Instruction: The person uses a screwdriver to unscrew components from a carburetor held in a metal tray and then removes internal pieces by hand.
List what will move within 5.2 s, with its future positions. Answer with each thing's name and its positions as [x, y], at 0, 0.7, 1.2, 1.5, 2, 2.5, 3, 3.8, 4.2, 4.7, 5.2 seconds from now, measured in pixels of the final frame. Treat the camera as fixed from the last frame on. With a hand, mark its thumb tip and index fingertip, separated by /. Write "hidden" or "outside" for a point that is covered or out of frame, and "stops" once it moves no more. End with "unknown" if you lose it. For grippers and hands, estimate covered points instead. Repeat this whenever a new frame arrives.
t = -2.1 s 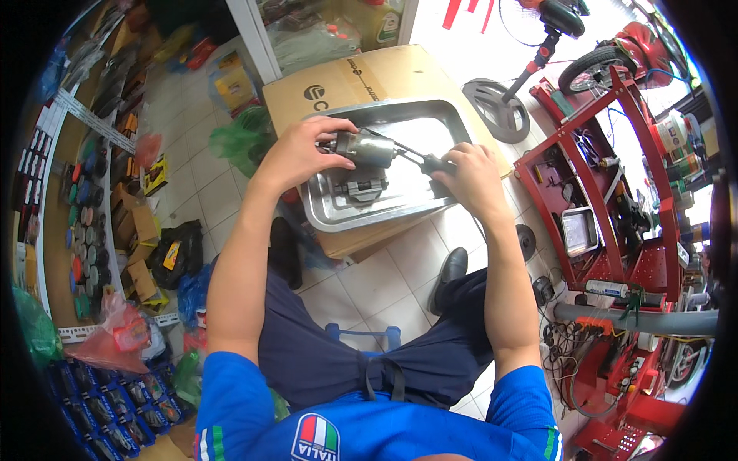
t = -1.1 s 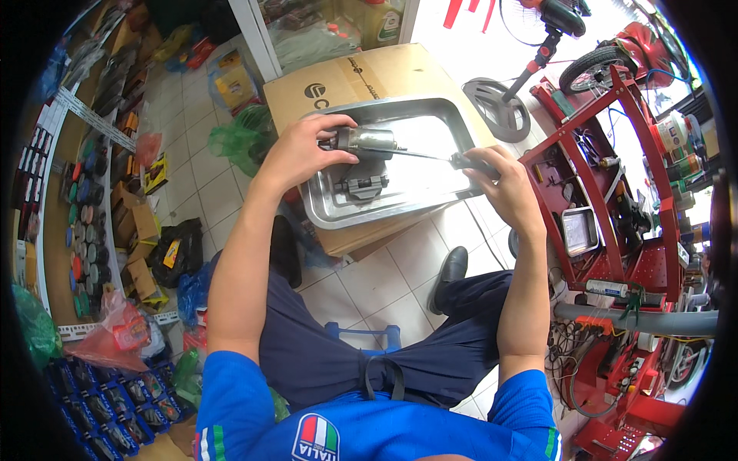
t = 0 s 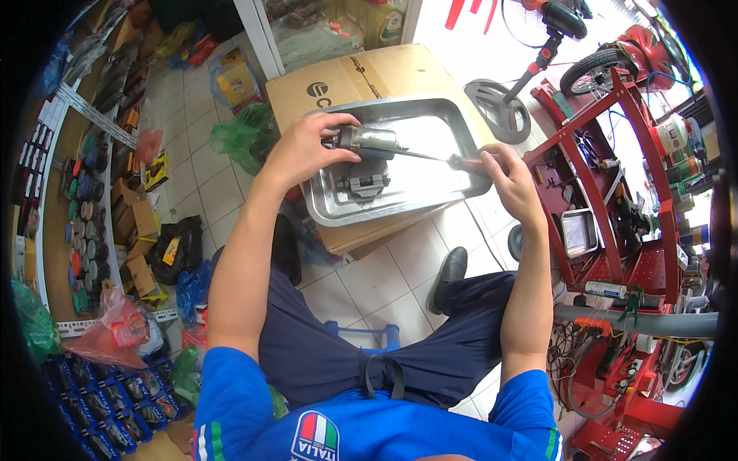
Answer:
cylindrical metal carburetor body: [366, 142] [363, 141] [362, 141] [361, 140] [355, 140] [349, 138] stops
screwdriver with red and black handle: [466, 164] [464, 162] [464, 159] [461, 161] [453, 161] [447, 158] [447, 150] stops
left hand: [356, 162]/[355, 125] [354, 160]/[353, 126] [353, 160]/[352, 125] [352, 159]/[350, 126] [343, 158]/[344, 124] [337, 154]/[336, 120] stops
right hand: [475, 167]/[480, 153] [475, 175]/[482, 158] [474, 175]/[481, 146] [480, 165]/[481, 162] [481, 174]/[484, 154] [476, 166]/[475, 149] [476, 166]/[481, 144] [487, 152]/[485, 148] [485, 143]/[487, 148] [494, 155]/[488, 150] [488, 152]/[486, 145]

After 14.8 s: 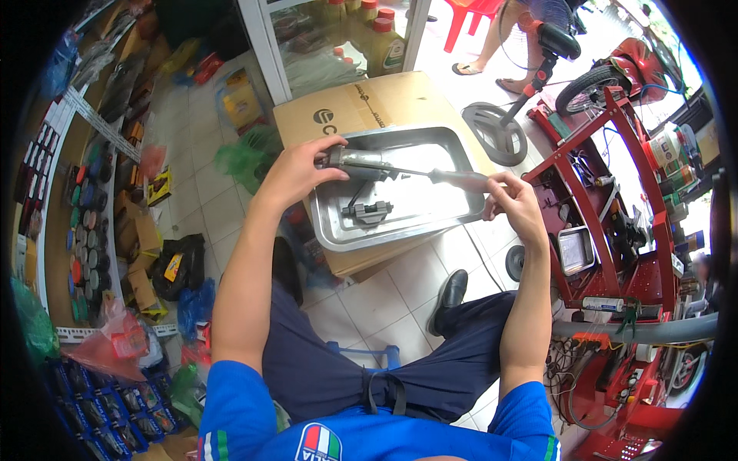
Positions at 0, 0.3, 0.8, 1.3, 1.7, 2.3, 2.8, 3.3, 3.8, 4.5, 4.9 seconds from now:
right hand: [489, 179]/[482, 184] [488, 170]/[480, 194] [487, 180]/[483, 174] [483, 176]/[479, 169] [486, 176]/[483, 174] [486, 177]/[482, 169] [485, 177]/[479, 171] [488, 174]/[481, 173] [488, 179]/[478, 175] [483, 177]/[478, 179] [479, 178]/[475, 171]

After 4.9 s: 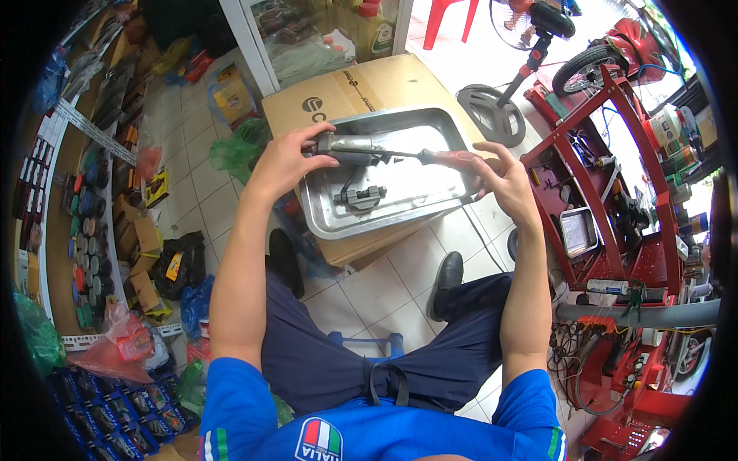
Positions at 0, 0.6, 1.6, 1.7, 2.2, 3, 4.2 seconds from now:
cylindrical metal carburetor body: [345, 149] [346, 150] [347, 149] [346, 149] [343, 153] [351, 156] [353, 165]
screwdriver with red and black handle: [436, 158] [450, 149] [440, 151] [441, 152] [437, 173] stops
left hand: [336, 163]/[332, 128] [338, 165]/[331, 132] [335, 161]/[327, 126] [335, 161]/[328, 126] [337, 175]/[329, 127] [339, 181]/[336, 128] [339, 183]/[349, 149]
right hand: [475, 159]/[471, 153] [484, 156]/[480, 146] [416, 165]/[416, 153] [407, 167]/[408, 156] [390, 165]/[389, 162] [399, 164]/[402, 164] [370, 172]/[372, 163]

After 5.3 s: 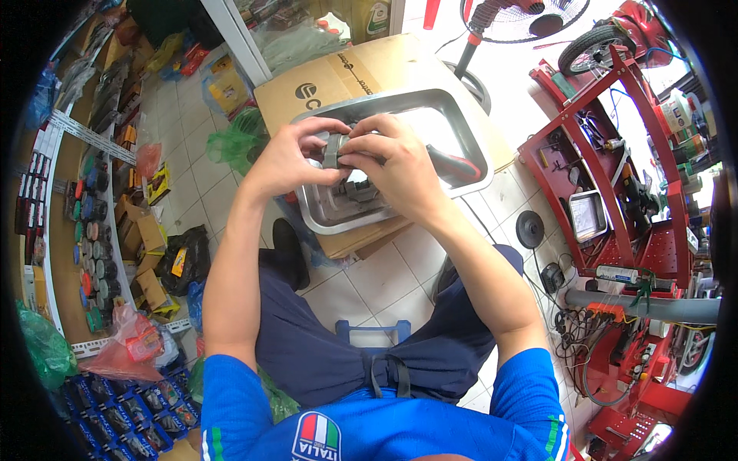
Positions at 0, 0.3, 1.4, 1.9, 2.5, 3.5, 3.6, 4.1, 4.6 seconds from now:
screwdriver with red and black handle: [441, 160] [441, 160] [441, 160] [441, 160] [441, 160] [441, 160] [441, 160] [439, 158] [465, 132]
right hand: [350, 161]/[349, 151] [342, 157]/[343, 146] [344, 158]/[346, 148] [346, 158]/[346, 148] [345, 157]/[341, 145] [343, 157]/[342, 145] [343, 158]/[342, 146] [426, 158]/[436, 139] [474, 144]/[481, 130]

